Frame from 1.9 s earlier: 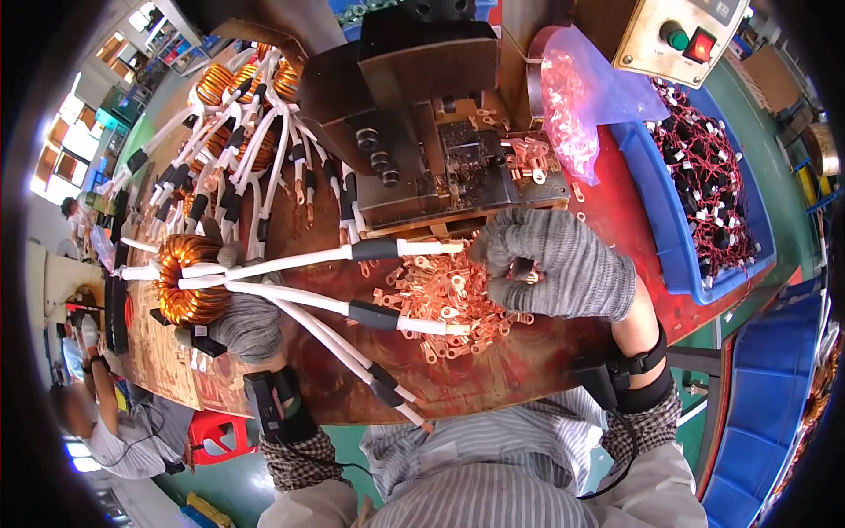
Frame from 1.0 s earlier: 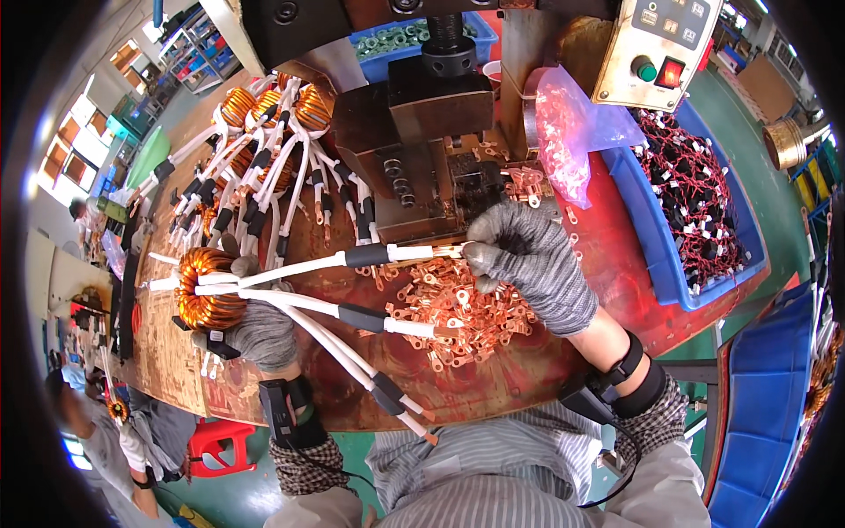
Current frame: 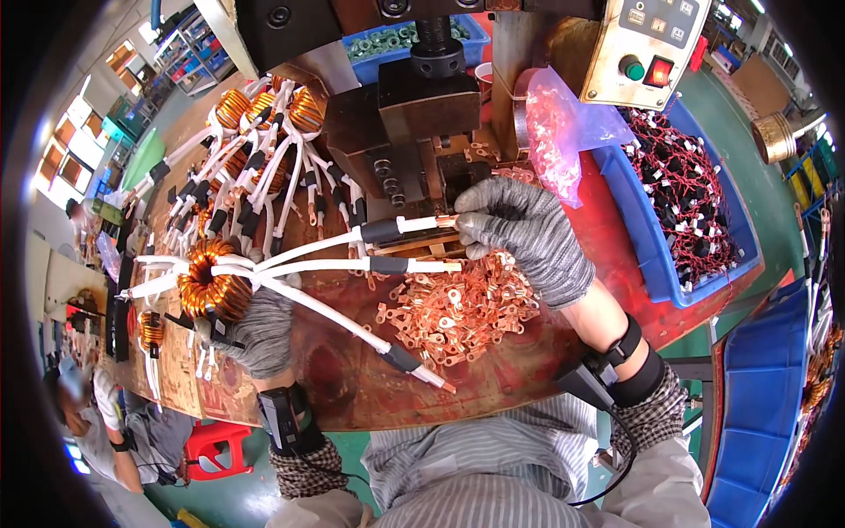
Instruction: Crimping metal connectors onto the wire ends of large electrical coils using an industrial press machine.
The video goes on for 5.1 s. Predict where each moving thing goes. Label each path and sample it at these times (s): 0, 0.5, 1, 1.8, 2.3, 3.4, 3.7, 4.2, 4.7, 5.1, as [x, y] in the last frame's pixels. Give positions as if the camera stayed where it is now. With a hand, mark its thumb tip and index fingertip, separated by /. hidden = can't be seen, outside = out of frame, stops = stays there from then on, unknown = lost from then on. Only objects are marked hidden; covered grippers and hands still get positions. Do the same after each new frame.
copper toroidal coil with white leads: [215, 280] [217, 276] [213, 277] [216, 275] [208, 287] [198, 298] stops
copper ring terminal: [448, 220] [441, 196] [437, 191] [425, 195] [455, 258] [419, 444] [387, 422] [412, 375] [400, 384] [421, 373]
left hand: [193, 327]/[216, 258] [194, 318]/[218, 249] [191, 313]/[213, 254] [192, 314]/[218, 253] [194, 330]/[208, 276] [217, 293]/[218, 286] [193, 346]/[207, 267] [186, 345]/[201, 270] [185, 356]/[198, 273] [189, 356]/[203, 268]
right hand: [469, 221]/[463, 209] [460, 192]/[456, 183] [454, 193]/[452, 184] [498, 154]/[495, 156] [475, 235]/[474, 240] [480, 275]/[481, 263] [462, 285]/[466, 274] [481, 237]/[466, 228] [456, 234]/[449, 223] [459, 235]/[449, 224]

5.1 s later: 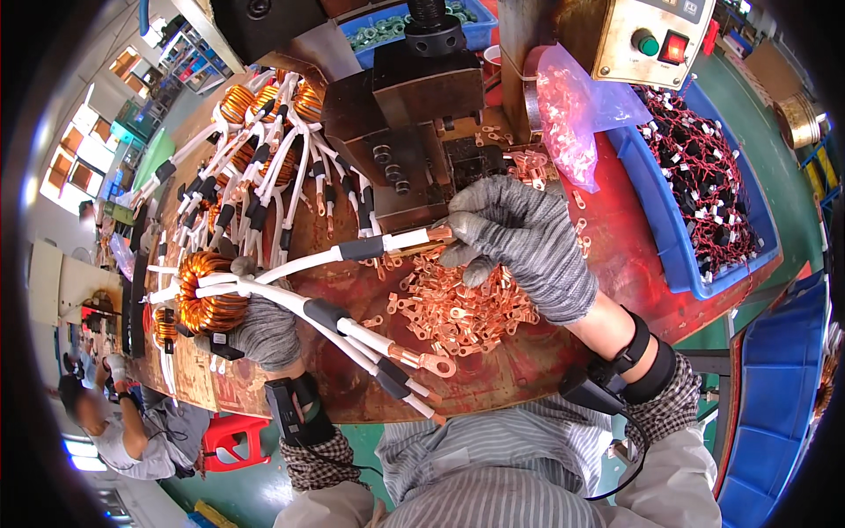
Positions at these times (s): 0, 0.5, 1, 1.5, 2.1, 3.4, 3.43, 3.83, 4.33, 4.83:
copper toroidal coil with white leads: [211, 292] [212, 292] [218, 280] [223, 273] [223, 274] [189, 310] [187, 314] [202, 306] [190, 315] [184, 309]
copper ring terminal: [433, 364] [442, 319] [442, 259] [425, 239] [425, 240] [486, 428] [478, 435] [447, 470] [455, 444] [423, 454]
copper ring terminal: [441, 234] [445, 220] [444, 187] [448, 176] [435, 179] [424, 472] [422, 469] [396, 480] [412, 466] [395, 475]
left hand: [199, 351]/[212, 264] [200, 348]/[205, 267] [197, 330]/[218, 254] [197, 319]/[221, 250] [197, 318]/[222, 250] [201, 351]/[221, 260] [204, 337]/[223, 262] [219, 311]/[235, 266] [217, 305]/[224, 274] [209, 327]/[224, 282]
right hand: [468, 222]/[458, 210] [469, 214]/[462, 206] [470, 179]/[467, 167] [467, 172]/[468, 164] [494, 148]/[495, 147] [402, 360]/[418, 322] [407, 356]/[419, 328] [452, 277]/[441, 250] [463, 264]/[483, 248] [477, 290]/[474, 275]

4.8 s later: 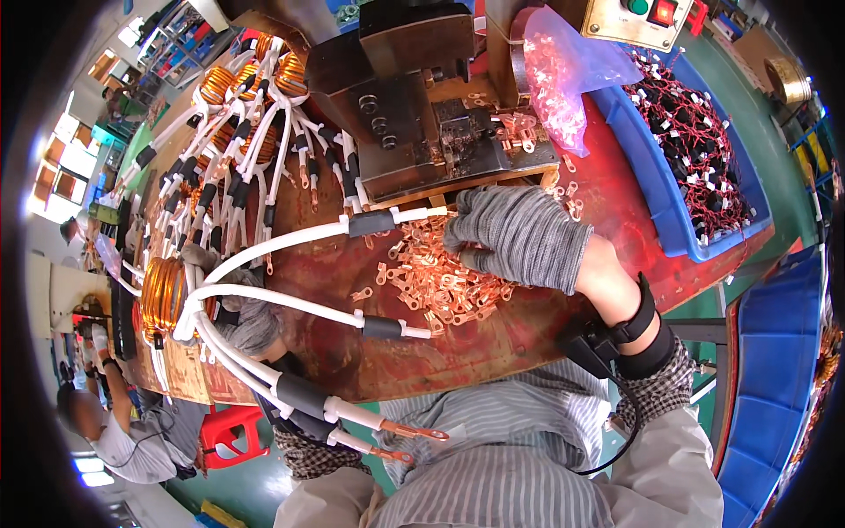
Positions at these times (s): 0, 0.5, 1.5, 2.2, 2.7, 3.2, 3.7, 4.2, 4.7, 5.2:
copper toroidal coil with white leads: [169, 297] [165, 301] [187, 276] [182, 272] [184, 273] [183, 274] [189, 273] [182, 290] [158, 286] [166, 291]
copper ring terminal: [422, 433] [399, 462] [428, 297] [393, 274] [395, 274] [395, 275] [458, 355] [513, 381] [452, 221] [449, 374]
copper ring terminal: [395, 457] [384, 474] [417, 383] [392, 364] [392, 365] [395, 366] [415, 426] [448, 449] [420, 425] [389, 480]
copper ring terminal: hidden [447, 214] [450, 157] [434, 137] [434, 139] [419, 149] hidden hidden hidden [456, 329]
left hand: [196, 314]/[208, 265] [192, 326]/[210, 266] [180, 326]/[208, 230] [177, 322]/[206, 250] [181, 323]/[205, 237] [179, 326]/[206, 237] [178, 330]/[205, 239] [195, 344]/[210, 247] [174, 324]/[181, 256] [179, 339]/[179, 276]
right hand: [470, 257]/[466, 242] [467, 217]/[459, 205] [470, 150]/[463, 139] [450, 132]/[449, 125] [455, 129]/[457, 122] [517, 85]/[515, 88] [396, 317]/[395, 268] [419, 298]/[394, 277] [349, 224]/[337, 197] [368, 232]/[383, 174]

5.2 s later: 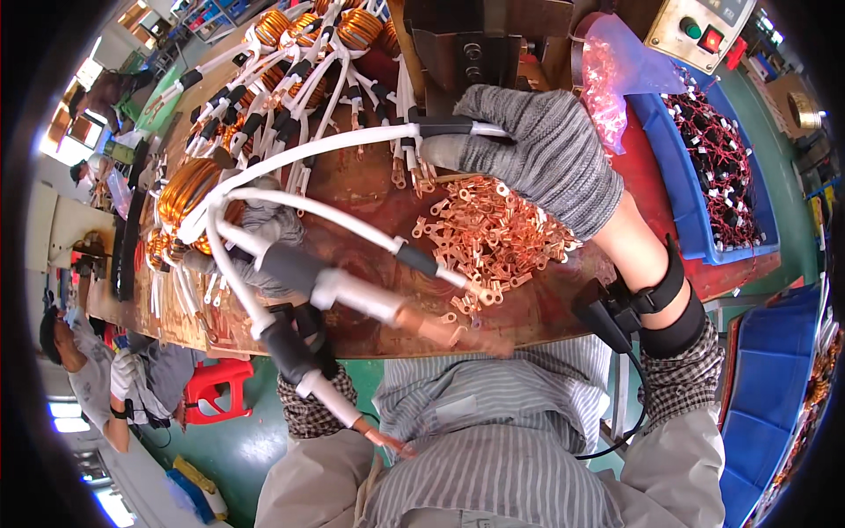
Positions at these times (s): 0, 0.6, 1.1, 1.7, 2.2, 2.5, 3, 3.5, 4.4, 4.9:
copper toroidal coil with white leads: [195, 201] [180, 209] [191, 201] [199, 202] [204, 202] [207, 202] [205, 204] [200, 204] [198, 208] [201, 211]
copper ring terminal: [469, 338] [269, 289] [275, 287] [351, 235] [406, 202] [437, 184] [434, 174] [413, 157] [411, 160] [401, 161]
copper ring terminal: [391, 444] [309, 446] [307, 435] [362, 375] [402, 331] [424, 307] [412, 280] [396, 269] [396, 271] [384, 281]
copper ring terminal: [482, 293] [467, 249] [469, 245] hidden hidden hidden hidden hidden hidden hidden
copper ring terminal: hidden hidden hidden [490, 214] [499, 187] [513, 134] [502, 113] [500, 100] [452, 129] [443, 144]
left hand: [190, 267]/[205, 199] [191, 256]/[214, 177] [194, 268]/[213, 179] unknown
right hand: [439, 165]/[455, 119] [468, 330]/[455, 311] [476, 239]/[474, 221] [507, 222]/[492, 200] [526, 195]/[505, 176] [539, 134]/[521, 123] [522, 109]/[519, 101] [517, 100]/[515, 95] [536, 91]/[539, 94] [570, 83]/[571, 86]

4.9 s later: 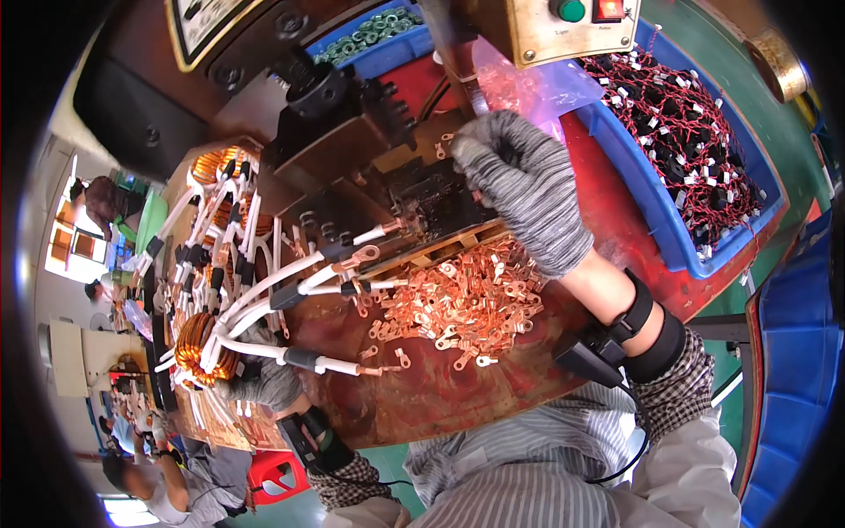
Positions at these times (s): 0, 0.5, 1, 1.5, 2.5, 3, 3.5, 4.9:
copper toroidal coil with white leads: [207, 348] [196, 366] [196, 399] [93, 350] [138, 330] hidden hidden hidden
copper toroidal coil with white leads: hidden [186, 386] [186, 386] [186, 386] [187, 382] [173, 432] [333, 457] [240, 352]
copper ring terminal: [360, 256] [407, 424] hidden hidden hidden hidden hidden hidden
copper ring terminal: [379, 371] [398, 491] hidden hidden hidden hidden hidden hidden
left hand: [218, 385]/[215, 326] [213, 424]/[207, 349] [203, 445]/[189, 376] [122, 384]/[123, 343] [207, 393]/[204, 386] [204, 464]/[193, 435] [293, 495]/[258, 480] [286, 434]/[260, 382]
right hand: [460, 149]/[465, 149] [371, 294]/[365, 267] [350, 499]/[345, 451] [149, 332]/[168, 334] [253, 405]/[253, 369] [271, 452]/[247, 428] [357, 439]/[327, 426] [445, 437]/[407, 366]

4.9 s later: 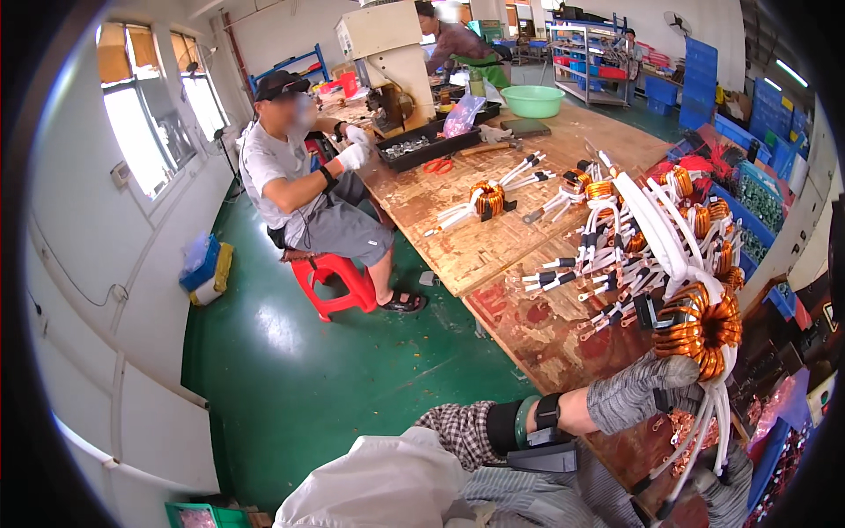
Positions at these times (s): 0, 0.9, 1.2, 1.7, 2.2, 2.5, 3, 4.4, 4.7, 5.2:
copper toroidal coil with white leads: [698, 330] [695, 294] [685, 296] [681, 294] [661, 269] [655, 271] [667, 275] [644, 261] [654, 268] [654, 265]
left hand: [688, 391]/[711, 361] [683, 316]/[711, 315] [674, 314]/[703, 315] [667, 310]/[705, 315] [627, 281]/[664, 268] [629, 280]/[660, 268] [641, 285]/[678, 277] [611, 271]/[652, 256] [619, 280]/[662, 261] [621, 277]/[659, 258]
right hand: [697, 472]/[712, 432] [740, 428]/[724, 433] [739, 425]/[730, 413] [730, 440]/[722, 447] [752, 401]/[735, 419] [745, 440]/[725, 447] [736, 454]/[710, 457] [705, 437]/[709, 433] [702, 430]/[707, 422] [693, 430]/[698, 421]

